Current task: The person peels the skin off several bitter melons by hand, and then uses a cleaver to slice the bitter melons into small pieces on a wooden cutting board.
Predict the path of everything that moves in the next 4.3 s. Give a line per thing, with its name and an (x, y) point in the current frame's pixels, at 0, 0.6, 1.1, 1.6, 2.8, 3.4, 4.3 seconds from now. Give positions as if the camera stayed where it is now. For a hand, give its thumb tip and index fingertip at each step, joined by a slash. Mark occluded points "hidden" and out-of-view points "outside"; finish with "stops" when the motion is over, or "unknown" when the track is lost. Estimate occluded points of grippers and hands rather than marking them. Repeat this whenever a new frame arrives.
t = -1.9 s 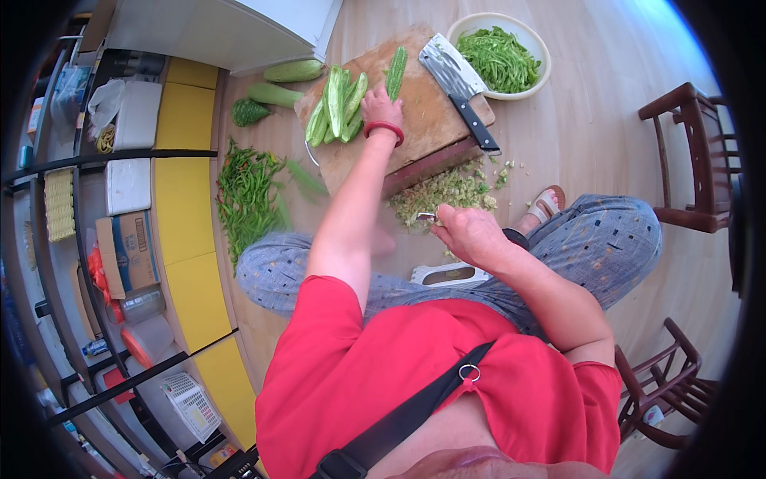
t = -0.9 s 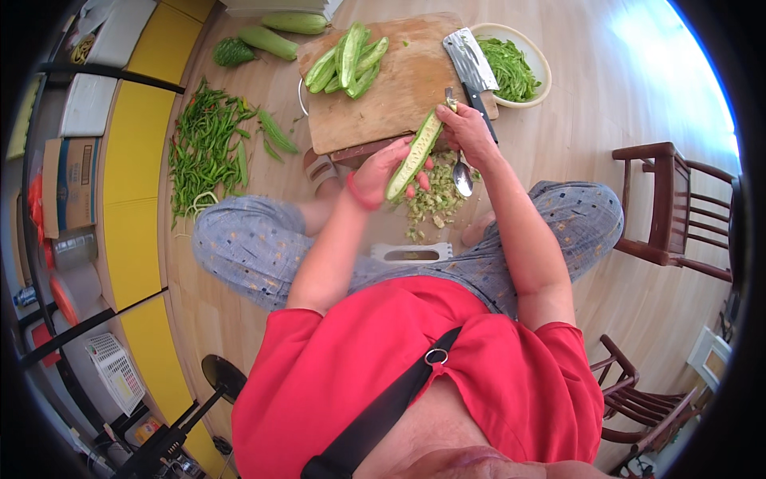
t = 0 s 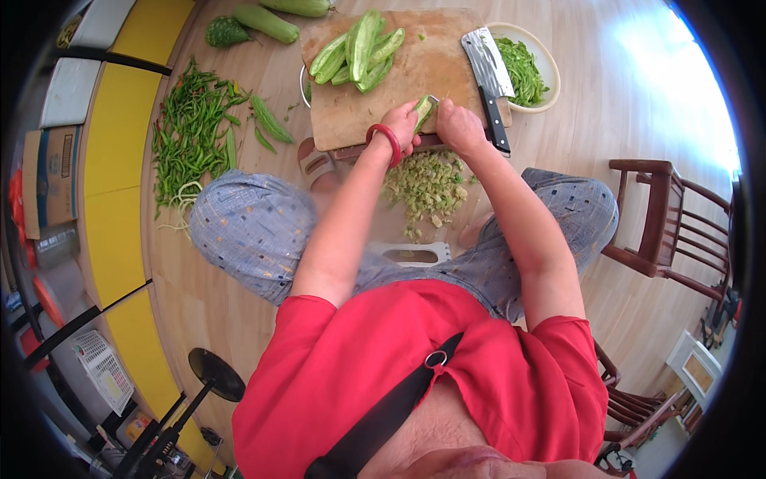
metal spoon: (436, 103) (425, 120) (421, 123) (444, 107) (445, 105) (423, 116) (416, 115)
bitter melon half: (420, 116) (418, 120) (416, 121) (423, 115) (420, 104) (423, 110) (426, 95)
left hand: (414, 115)/(419, 104) (412, 113)/(420, 104) (411, 106)/(421, 105) (419, 101)/(421, 109) (399, 112)/(394, 105) (392, 130)/(390, 122) (393, 124)/(398, 111)
right hand: (445, 112)/(448, 115) (436, 127)/(440, 129) (423, 135)/(430, 134) (439, 119)/(448, 119) (460, 120)/(461, 122) (433, 125)/(436, 129) (427, 121)/(432, 126)

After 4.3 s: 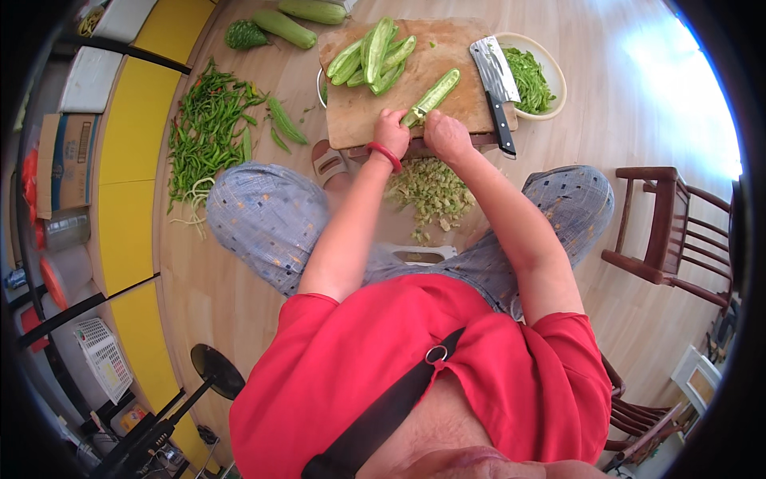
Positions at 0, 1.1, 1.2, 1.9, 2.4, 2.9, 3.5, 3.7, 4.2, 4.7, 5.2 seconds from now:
metal spoon: (421, 115) (432, 154) (433, 154) (437, 151) (433, 158) (430, 158) (413, 112) (424, 135) (411, 183) stops
black-handled cleaver: (494, 86) (494, 86) (494, 86) (494, 86) (494, 86) (494, 86) (494, 86) (494, 86) (494, 86) (494, 86) (471, 74)
bitter melon half: (431, 98) (424, 95) (421, 92) (410, 80) (410, 80) (410, 80) (404, 73) (398, 68) stops
left hand: (401, 124)/(406, 113) (397, 113)/(396, 106) (396, 112)/(394, 104) (438, 152)/(438, 143) (393, 165)/(394, 150) (265, 160)/(264, 166) (319, 197)/(319, 198) (313, 207)/(314, 208) (271, 157)/(273, 157) (371, 64)/(365, 63) (381, 57)/(379, 57)
right hand: (432, 121)/(437, 126) (442, 160)/(444, 163) (443, 160)/(445, 162) (442, 156)/(443, 158) (445, 164)/(450, 165) (442, 166)/(448, 169) (418, 81)/(415, 84) (430, 112)/(427, 117) (434, 175)/(440, 177) (415, 137)/(413, 136) (468, 117)/(482, 105)

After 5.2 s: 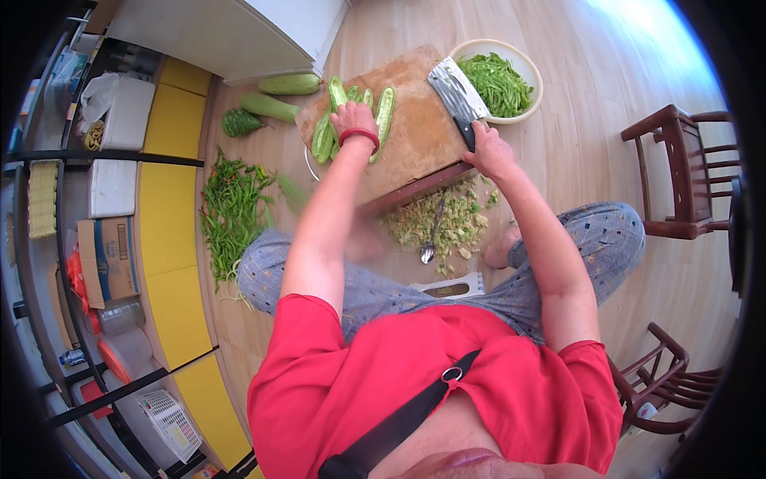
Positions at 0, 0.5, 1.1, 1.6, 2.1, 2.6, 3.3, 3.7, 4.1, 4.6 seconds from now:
black-handled cleaver: (460, 102) (498, 97) (500, 89) (494, 93) (498, 98) (495, 100) (482, 118) (473, 116) (477, 129) (464, 130)
bitter melon half: (383, 122) (383, 122) (383, 122) (377, 114) (408, 135) (415, 122) (419, 118) (414, 117) (413, 117) (419, 121)
bitter melon half: (365, 108) (361, 107) (418, 135) (414, 136) (412, 132) (419, 129) (430, 130) (423, 126) (424, 125) (435, 131)
left hand: (363, 115)/(362, 114) (360, 111)/(354, 103) (426, 108)/(422, 105) (379, 126)/(371, 109) (404, 130)/(404, 117) (418, 145)/(404, 123) (432, 140)/(432, 127) (434, 137)/(421, 130) (442, 142)/(423, 129) (438, 139)/(430, 124)
right hand: (469, 152)/(480, 132) (518, 128)/(519, 133) (517, 122)/(514, 126) (515, 128)/(512, 137) (517, 131)/(512, 137) (505, 127)/(506, 139) (495, 147)/(498, 157) (488, 152)/(492, 156) (489, 162)/(491, 158) (485, 163)/(488, 150)

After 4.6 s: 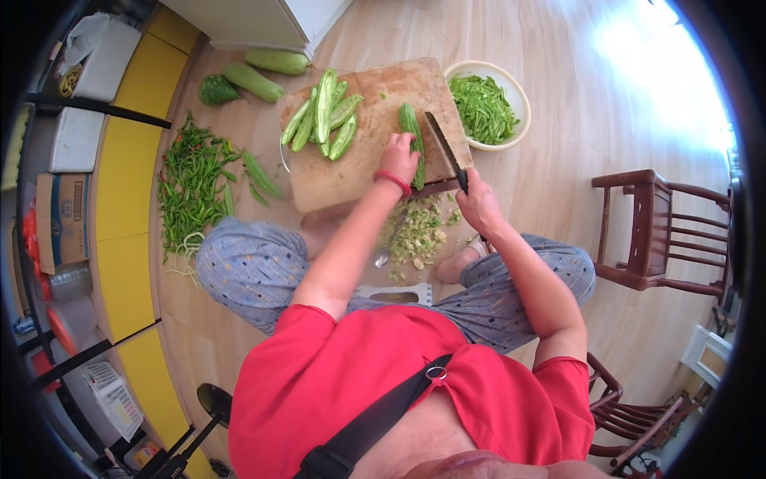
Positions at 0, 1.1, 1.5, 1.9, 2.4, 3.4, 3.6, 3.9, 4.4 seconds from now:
black-handled cleaver: (448, 152) (433, 137) (430, 140) (426, 136) (422, 134) (420, 139) (417, 129) (421, 140) (421, 144)
bitter melon half: (406, 133) (413, 145) (412, 146) (411, 159) stops
bitter melon half: (416, 144) (420, 151) (419, 153) (421, 162) (419, 163) (419, 168) stops
left hand: (419, 153)/(414, 136) (424, 157)/(420, 120) (421, 158)/(418, 121) (425, 160)/(419, 124) (423, 158)/(418, 125) (422, 158)/(418, 130) stops
right hand: (460, 188)/(466, 176) (447, 171)/(456, 167) (453, 177)/(458, 175) (447, 173)/(451, 171) (445, 172)/(449, 170) (444, 177)/(449, 172) (441, 171)/(444, 167) (446, 180)/(450, 174) (447, 182)/(452, 177)

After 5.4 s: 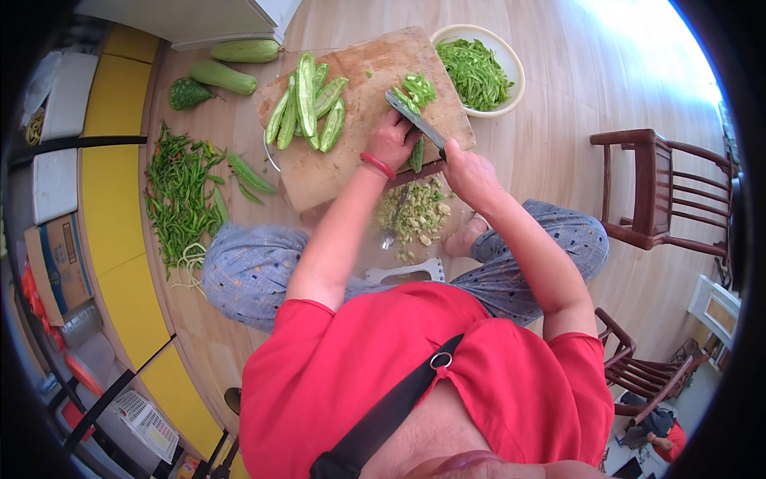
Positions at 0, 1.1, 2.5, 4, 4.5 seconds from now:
black-handled cleaver: (416, 122) (411, 111) (412, 115) (420, 111) (418, 104)
bitter melon half: hidden hidden hidden (404, 116) (397, 98)
bitter melon half: (418, 152) (423, 152) (422, 152) (420, 129) (416, 116)
right hand: (451, 161)/(454, 155) (444, 148)/(447, 144) (444, 150)/(448, 145) (442, 148)/(449, 140) (445, 141)/(451, 132)

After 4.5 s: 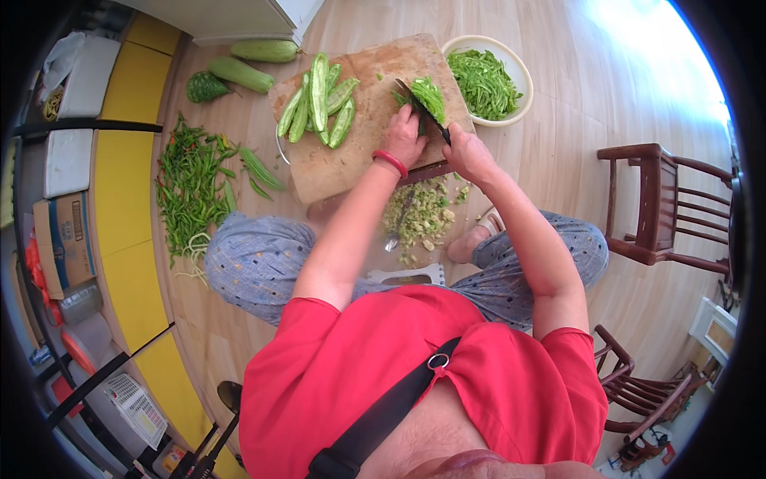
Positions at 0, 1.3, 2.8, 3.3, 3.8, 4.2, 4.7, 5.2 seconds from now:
black-handled cleaver: (424, 109) (412, 110) (416, 122) (416, 119) (415, 130) (415, 132) (410, 130) (410, 127)
bitter melon half: (421, 121) (422, 129) (421, 134) (422, 136) (417, 144) stops
left hand: (426, 139)/(419, 113) (428, 142)/(421, 123) (424, 143)/(417, 126) (418, 150)/(417, 134) stops
right hand: (449, 146)/(454, 138) (449, 146)/(451, 140) (448, 155)/(450, 150) (448, 152)/(449, 146) (448, 167)/(452, 159) (449, 168)/(452, 162) (441, 167)/(447, 159) (440, 167)/(446, 157)

